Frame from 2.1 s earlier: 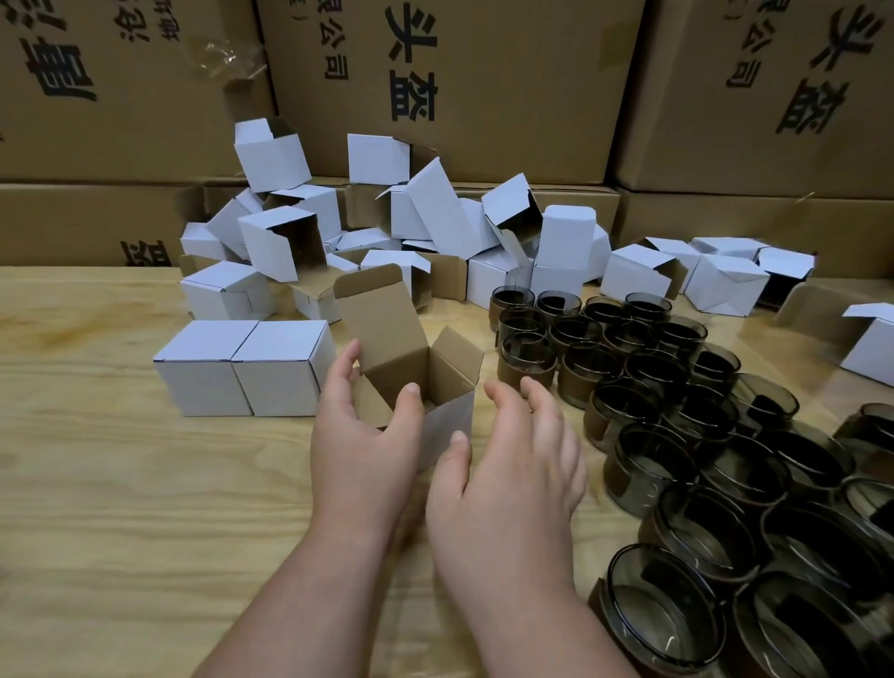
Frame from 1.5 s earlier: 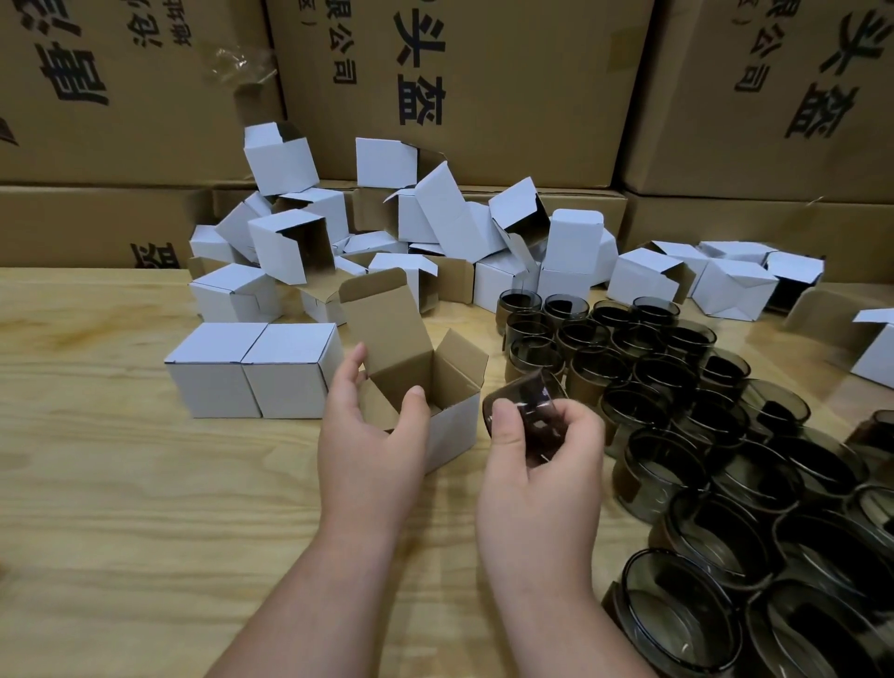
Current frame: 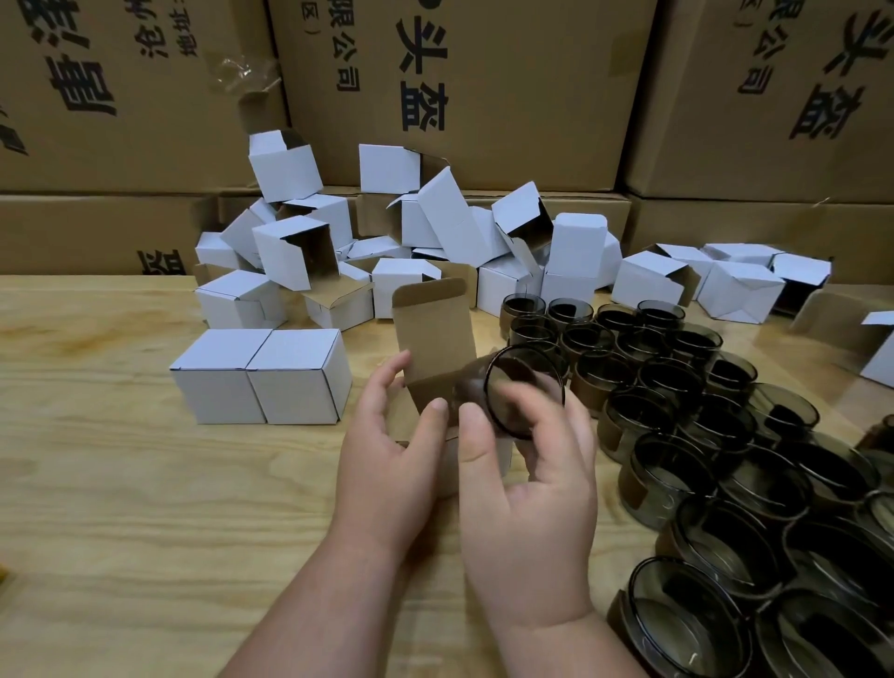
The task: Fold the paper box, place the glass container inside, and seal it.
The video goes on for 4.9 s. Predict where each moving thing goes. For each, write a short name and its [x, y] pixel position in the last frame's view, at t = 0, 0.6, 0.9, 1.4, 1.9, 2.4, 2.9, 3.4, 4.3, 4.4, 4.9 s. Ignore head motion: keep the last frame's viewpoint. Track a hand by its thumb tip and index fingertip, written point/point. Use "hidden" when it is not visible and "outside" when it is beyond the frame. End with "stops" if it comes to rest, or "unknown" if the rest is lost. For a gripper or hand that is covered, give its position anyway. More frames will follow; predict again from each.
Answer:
white paper box: [440, 405] [436, 327] stops
smoked glass container: [511, 390] [504, 395] [498, 399] [444, 373] [473, 350] [562, 370] [489, 407] [497, 429] [499, 427] [500, 426] [492, 406]
brown cup sleeve: [485, 387] [541, 394] [536, 382] [551, 397] [494, 433] [490, 444] [474, 436] [456, 426] [436, 443] [441, 450] [461, 412]
left hand: [440, 401]/[415, 348] [464, 445]/[428, 343] [496, 444]/[456, 351] [470, 417]/[405, 341] [477, 365]/[498, 358] [492, 437]/[477, 353] [429, 381]/[412, 331] [422, 360]/[498, 384] [431, 405]/[471, 356] [447, 420]/[480, 355] [465, 423]/[469, 323]
right hand: [467, 413]/[491, 384] [490, 418]/[533, 424] [531, 410]/[529, 428] [580, 402]/[577, 400] [519, 406]/[529, 329] [525, 372]/[616, 325] [433, 412]/[505, 369] [457, 449]/[518, 364] [470, 438]/[511, 371] [471, 433]/[518, 371] [471, 414]/[479, 358]

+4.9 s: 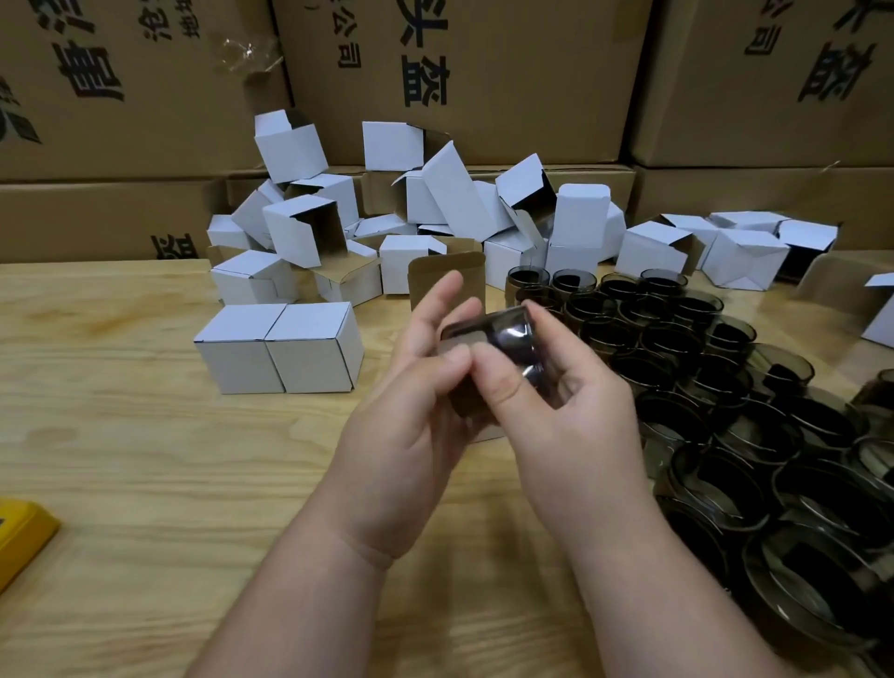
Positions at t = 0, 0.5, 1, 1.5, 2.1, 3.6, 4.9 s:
white paper box: [444, 275] [444, 275] [444, 275] [444, 275] [466, 393] stops
smoked glass container: [496, 356] [466, 367] [452, 375] [475, 353] [482, 343] hidden hidden
brown cup sleeve: [468, 363] [466, 339] [451, 353] [466, 362] [460, 358] hidden hidden
left hand: [471, 371]/[474, 283] [419, 326]/[484, 325] [409, 334]/[463, 325] [399, 369]/[373, 303] [499, 414]/[459, 337] [448, 375]/[420, 305] [449, 386]/[449, 376]
right hand: [477, 362]/[484, 314] [525, 331]/[456, 337] [487, 352]/[454, 347] [449, 373]/[512, 305] [458, 378]/[499, 334] [480, 385]/[465, 409] [501, 377]/[493, 360]

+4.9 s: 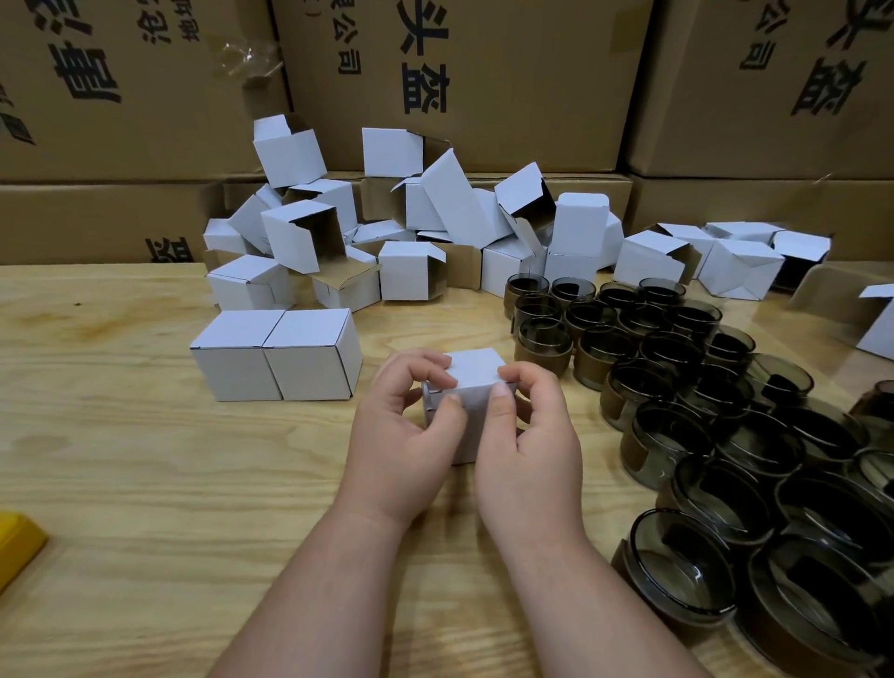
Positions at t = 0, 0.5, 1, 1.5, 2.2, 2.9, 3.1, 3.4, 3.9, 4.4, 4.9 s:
white paper box: [468, 398] [468, 399] [447, 377] [391, 341] [382, 347] [391, 348] [379, 351] stops
left hand: [451, 396]/[451, 386] [450, 386]/[452, 382] [407, 380]/[395, 350] [338, 387]/[351, 380] [295, 404]/[286, 382] [296, 398]/[289, 381] [295, 397]/[288, 380] [293, 396]/[289, 379] [355, 369]/[379, 371] [365, 366]/[390, 374] [368, 378]/[392, 378]
right hand: [503, 387]/[495, 369] [495, 389]/[492, 390] [451, 399]/[454, 359] [402, 355]/[401, 321] [407, 358]/[395, 330] [417, 356]/[401, 335] [406, 360]/[390, 337] [397, 367]/[399, 316] [467, 366]/[487, 322] [390, 218]/[377, 211] [362, 253]/[355, 263]

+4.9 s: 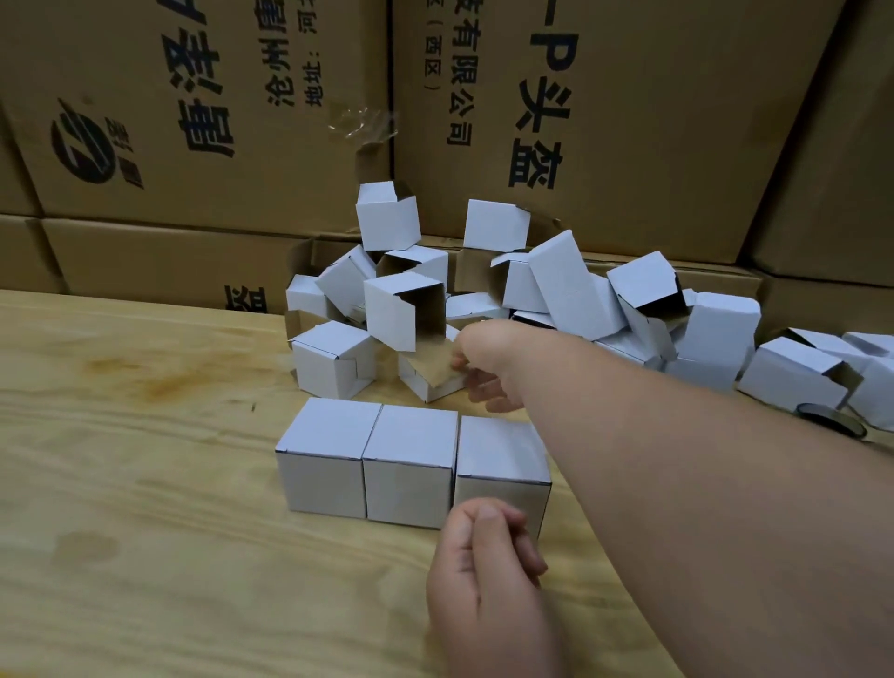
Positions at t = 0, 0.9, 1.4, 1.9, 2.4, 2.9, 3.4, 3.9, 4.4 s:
white paper box: [405, 310] [788, 644] [719, 663] [694, 652] [690, 580] [700, 588] [708, 613] [702, 649] [703, 648]
smoked glass container with brown sleeve: outside outside outside outside outside outside [798, 567] [802, 574] [692, 579]
left hand: [487, 517]/[538, 541] [759, 664]/[618, 461] [732, 618]/[635, 537] [660, 568]/[684, 540] [717, 615]/[666, 523] [763, 657]/[691, 526] [773, 673]/[680, 551] [666, 629]/[656, 578] [662, 620]/[679, 532]
right hand: [472, 342]/[465, 354] [758, 398]/[757, 395] outside outside outside/[728, 660] outside [851, 656]/outside [861, 644]/outside [713, 631]/[717, 550]

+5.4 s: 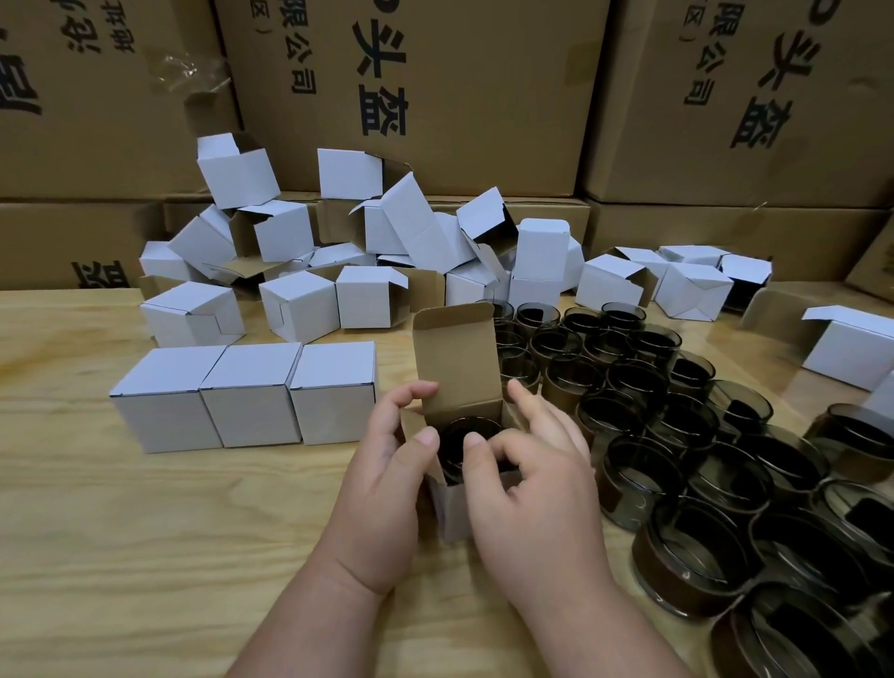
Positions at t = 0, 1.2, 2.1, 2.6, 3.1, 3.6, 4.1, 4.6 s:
left hand: [439, 444]/[445, 394] [453, 450]/[443, 392] [453, 446]/[437, 372] [450, 448]/[424, 353] [466, 441]/[471, 425] [490, 474]/[477, 405] [478, 437]/[462, 412] [481, 444]/[465, 430]
right hand: [471, 444]/[470, 486] [519, 435]/[520, 382] [514, 442]/[492, 394] [515, 439]/[505, 373] [505, 437]/[494, 407] [484, 459]/[489, 414] [503, 428]/[492, 401] [527, 407]/[488, 402]

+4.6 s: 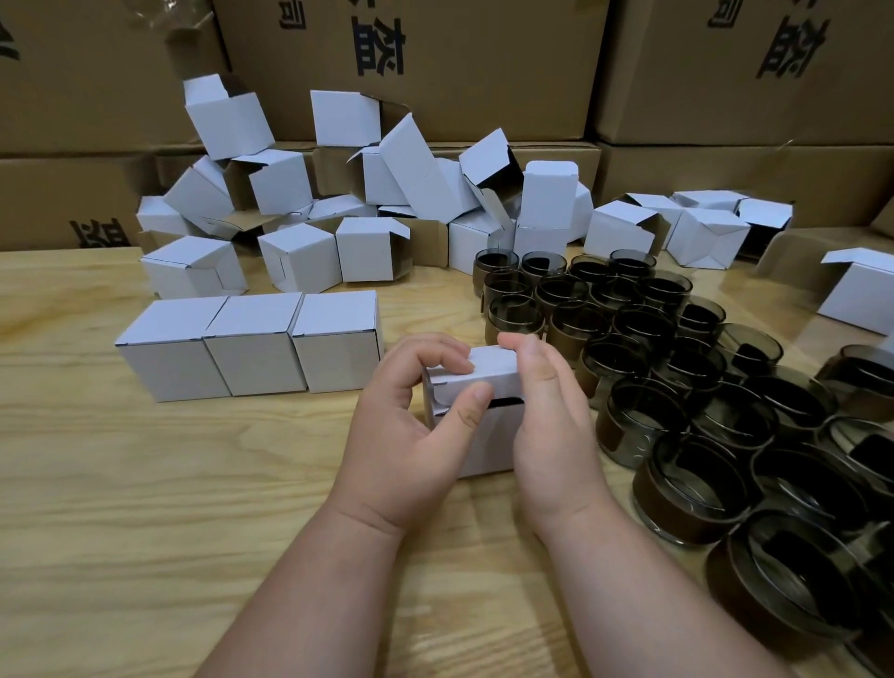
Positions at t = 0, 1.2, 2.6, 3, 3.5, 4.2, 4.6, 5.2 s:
white paper box: [478, 410] [417, 421] [141, 390] stops
white paper box: [193, 268] [193, 268] [193, 268] [193, 268] [203, 271] [171, 150] [427, 278] [518, 391]
left hand: [482, 383]/[466, 369] [426, 435]/[428, 426] [285, 308]/[258, 264] [386, 329]/[387, 276] [226, 271]/[184, 223] [194, 188]/[115, 98] [412, 335]/[310, 208] [454, 410]/[417, 339]
right hand: [529, 345]/[490, 344] [502, 418]/[445, 378] [449, 443]/[384, 434] [455, 436]/[400, 457] [405, 422]/[397, 445] [424, 413]/[405, 413] [496, 406]/[460, 425] [572, 386]/[542, 355]

